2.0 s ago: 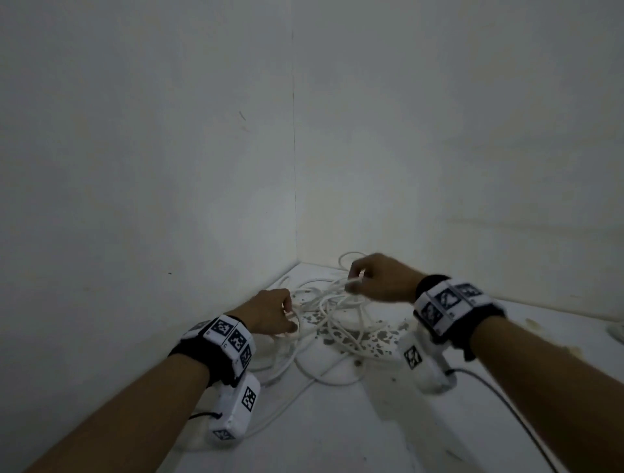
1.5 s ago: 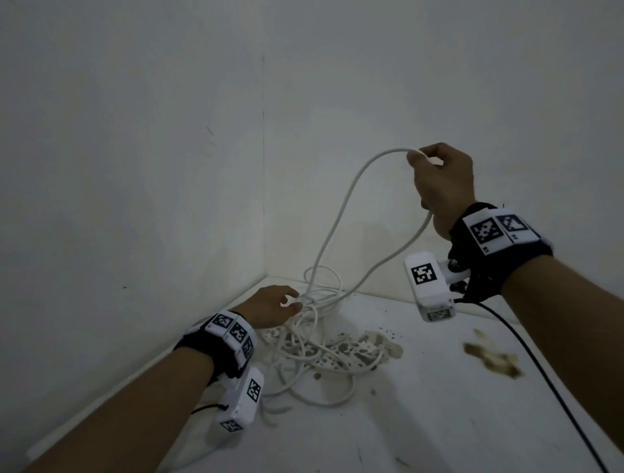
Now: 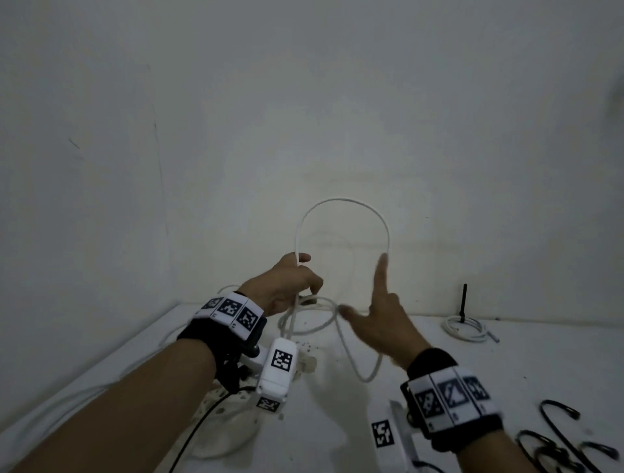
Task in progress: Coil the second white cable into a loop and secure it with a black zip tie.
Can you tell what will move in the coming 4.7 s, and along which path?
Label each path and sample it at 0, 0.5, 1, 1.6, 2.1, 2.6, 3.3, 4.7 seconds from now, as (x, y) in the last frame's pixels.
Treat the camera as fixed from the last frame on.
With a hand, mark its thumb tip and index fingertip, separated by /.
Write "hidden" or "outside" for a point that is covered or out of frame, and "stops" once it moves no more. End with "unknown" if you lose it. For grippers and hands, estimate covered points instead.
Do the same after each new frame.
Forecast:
white cable: (331, 297) (360, 268) (379, 284) (416, 249) (358, 223) (326, 280) (310, 279) (354, 298)
left hand: (315, 288)/(310, 260) (334, 280)/(320, 281) (323, 294)/(328, 294) (313, 277)/(322, 265) (292, 270)/(287, 293) (267, 238)/(288, 261) (327, 298)/(335, 315) (326, 258)/(311, 296)
right hand: (337, 305)/(373, 257) (394, 276)/(388, 299) (408, 271)/(403, 295) (348, 287)/(358, 225) (407, 242)/(400, 251) (349, 303)/(344, 311) (316, 327)/(313, 329) (351, 293)/(356, 287)

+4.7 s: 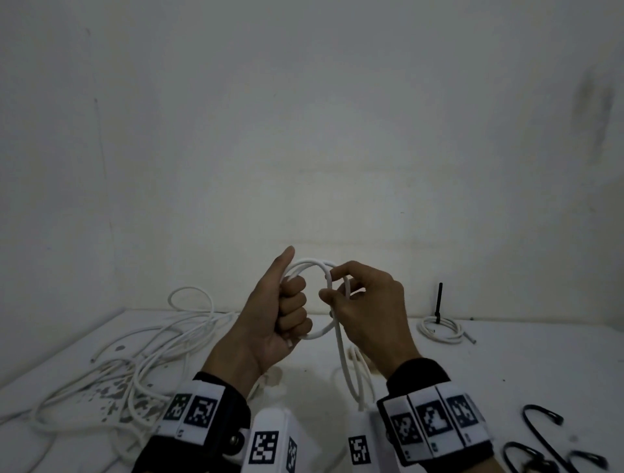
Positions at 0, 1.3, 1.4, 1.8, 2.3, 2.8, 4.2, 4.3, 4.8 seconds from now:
white cable: (324, 297) (305, 320) (301, 319) (270, 283) (252, 268) (256, 257) (279, 247) (294, 245) (260, 231)
left hand: (291, 251)/(273, 295) (291, 281)/(249, 298) (282, 275)/(239, 294) (250, 243)/(211, 266) (220, 221)/(197, 245) (216, 227)/(180, 248) (233, 214)/(210, 240) (241, 213)/(223, 238) (231, 192)/(206, 219)
right hand: (321, 291)/(326, 284) (331, 311)/(366, 305) (341, 295)/(366, 294) (362, 272)/(381, 279) (358, 260)/(382, 276) (353, 255)/(400, 242) (313, 282)/(332, 250) (272, 299)/(281, 279) (314, 365)/(323, 342)

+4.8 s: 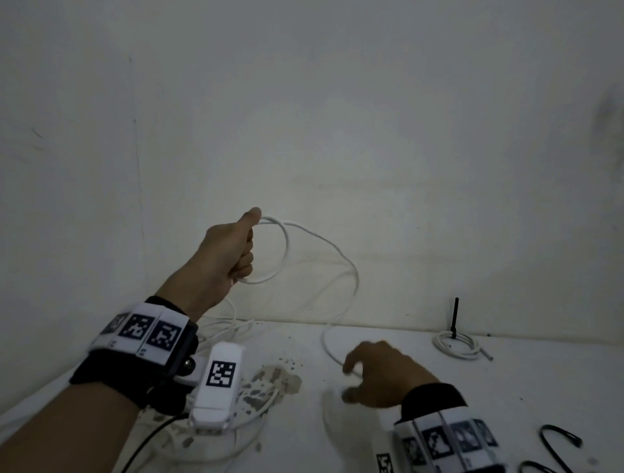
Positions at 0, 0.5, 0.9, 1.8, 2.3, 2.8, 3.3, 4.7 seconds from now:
white cable: (288, 249) (321, 317) (338, 314) (312, 293) (308, 293) (308, 312) (311, 314) (328, 323)
left hand: (262, 213)/(241, 237) (315, 262)/(300, 294) (322, 282)/(330, 298) (259, 259)/(257, 280) (266, 266)/(268, 282) (265, 277)/(272, 289) (287, 283)/(293, 298) (324, 307)/(319, 316)
right hand: (334, 376)/(342, 354) (347, 292)/(340, 308) (356, 291)/(369, 300) (349, 322)/(354, 352) (372, 307)/(360, 304) (343, 363)/(344, 336) (320, 313)/(325, 353) (347, 297)/(340, 300)

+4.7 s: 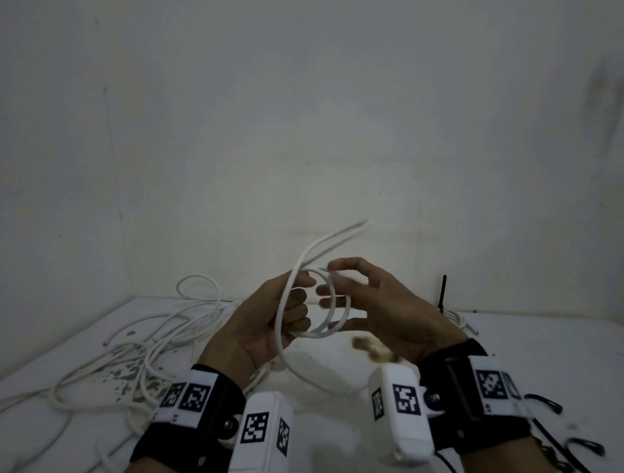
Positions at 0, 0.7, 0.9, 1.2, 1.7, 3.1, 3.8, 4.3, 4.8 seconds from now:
white cable: (312, 297) (305, 294) (309, 296) (310, 296) (292, 295) (290, 285) (329, 298) (307, 291) (277, 294)
left hand: (308, 281)/(303, 290) (310, 281)/(298, 287) (313, 286)/(302, 290) (313, 277)/(300, 289) (311, 290)/(303, 310) (281, 269)/(265, 281) (316, 266)/(304, 285) (276, 267)/(267, 285) (241, 283)/(224, 286)
right hand: (332, 269)/(325, 274) (327, 271)/(324, 288) (328, 273)/(332, 296) (327, 273)/(332, 294) (285, 271)/(312, 262) (293, 288)/(328, 270) (336, 288)/(340, 274) (375, 268)/(380, 254) (420, 255)/(430, 243)

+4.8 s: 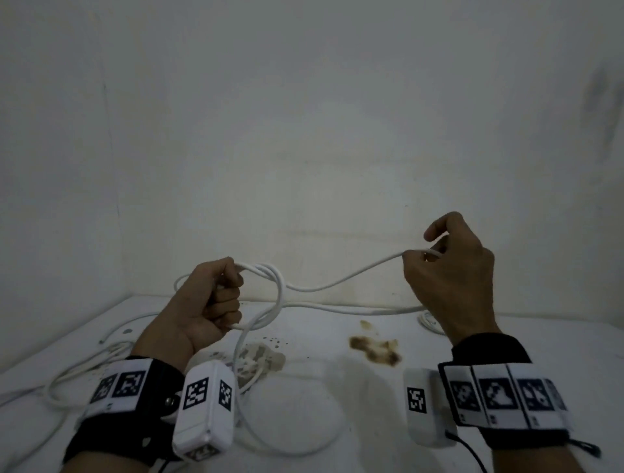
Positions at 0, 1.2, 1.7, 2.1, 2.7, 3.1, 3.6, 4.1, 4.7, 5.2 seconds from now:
white cable: (276, 293) (246, 289) (236, 292) (216, 292) (227, 297) (217, 289) (232, 273) (245, 286) (298, 288) (311, 298)
left hand: (240, 281)/(222, 284) (212, 261)/(202, 283) (203, 261)/(193, 288) (188, 257)/(183, 293) (213, 275)/(208, 302) (198, 260)/(188, 290) (193, 248)/(196, 265) (199, 254)/(209, 265) (288, 261)/(305, 271) (292, 262)/(292, 279)
right hand: (419, 255)/(429, 243) (391, 237)/(379, 229) (406, 240)/(415, 236) (404, 247)/(405, 249) (396, 241)/(387, 230) (387, 223)/(403, 231) (317, 261)/(308, 257) (318, 252)/(332, 271) (319, 232)/(324, 232) (340, 214)/(345, 241)

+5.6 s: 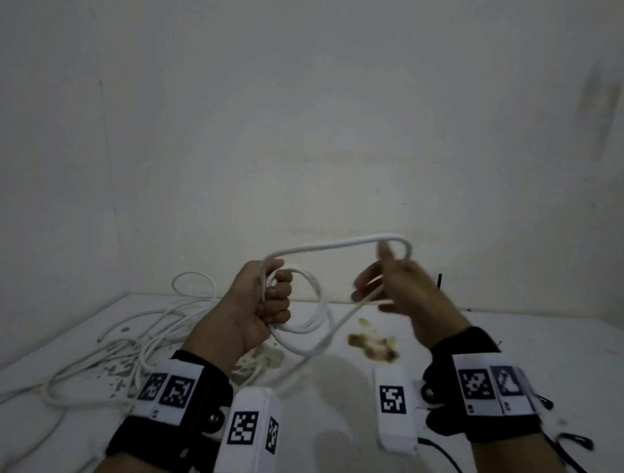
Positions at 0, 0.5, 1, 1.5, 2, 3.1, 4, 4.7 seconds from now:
white cable: (310, 300) (268, 306) (298, 328) (311, 327) (315, 302) (300, 280) (307, 288) (301, 287)
left hand: (286, 264)/(279, 279) (261, 274)/(260, 289) (298, 290)/(295, 308) (312, 286)/(304, 306) (299, 252)/(297, 281) (274, 236)/(269, 262) (287, 243)/(280, 271) (282, 242)/(278, 274)
right hand: (379, 242)/(359, 282) (333, 297)/(351, 221) (300, 263)/(308, 275) (339, 243)/(340, 259) (327, 294)/(334, 287) (308, 265)/(310, 288) (332, 263)/(305, 288) (314, 298)/(317, 284)

